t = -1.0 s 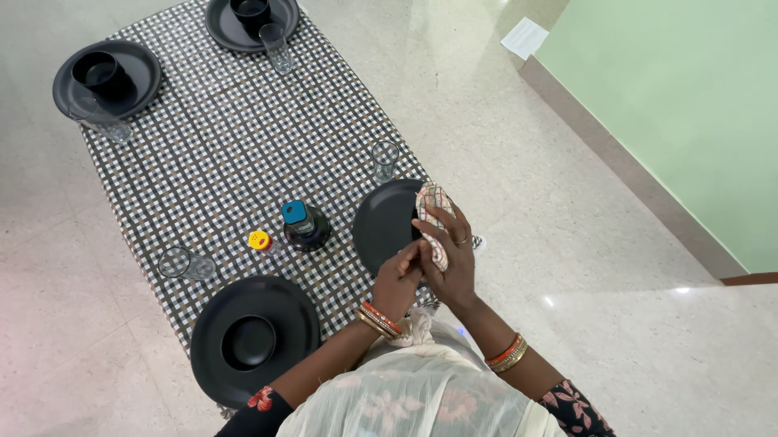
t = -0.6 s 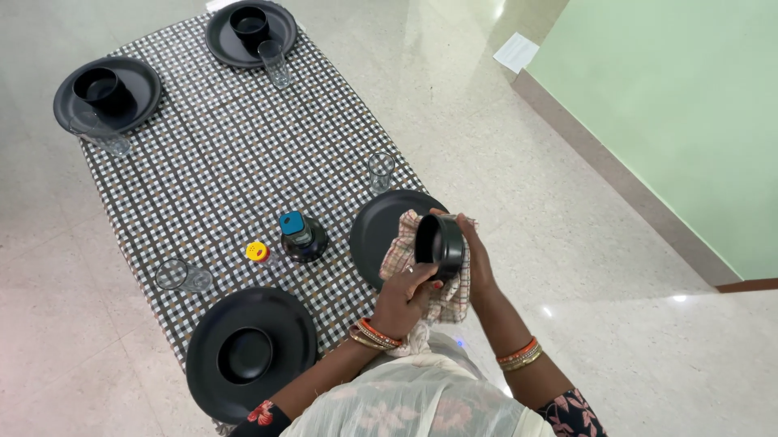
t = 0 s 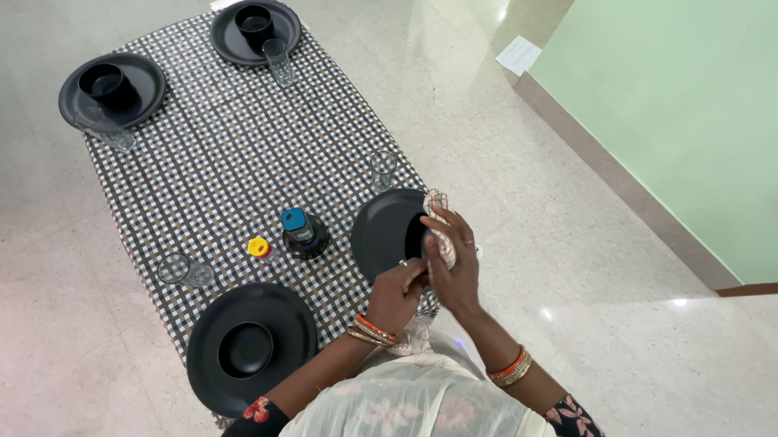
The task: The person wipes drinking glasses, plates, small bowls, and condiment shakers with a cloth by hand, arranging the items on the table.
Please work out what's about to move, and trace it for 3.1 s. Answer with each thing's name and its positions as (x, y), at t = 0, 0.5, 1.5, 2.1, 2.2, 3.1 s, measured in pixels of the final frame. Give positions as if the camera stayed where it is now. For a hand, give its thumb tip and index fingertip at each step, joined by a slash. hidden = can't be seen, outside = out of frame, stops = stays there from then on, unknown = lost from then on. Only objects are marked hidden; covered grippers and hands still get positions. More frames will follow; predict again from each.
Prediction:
small black bowl: (421, 242) (415, 235) (396, 256) (393, 261) (384, 264) (392, 274)
cream checkered cloth: (440, 233) (420, 287) (425, 288) (410, 268) (415, 262) (423, 260)
left hand: (420, 280)/(429, 264) (417, 279)/(431, 250) (402, 250)/(385, 218) (385, 233)/(396, 228) (381, 233)/(403, 232) (392, 242)/(403, 244)
right hand: (429, 235)/(426, 217) (448, 240)/(427, 239) (421, 253)/(416, 242) (403, 290)/(394, 268) (409, 300)/(394, 275) (413, 293)/(399, 267)

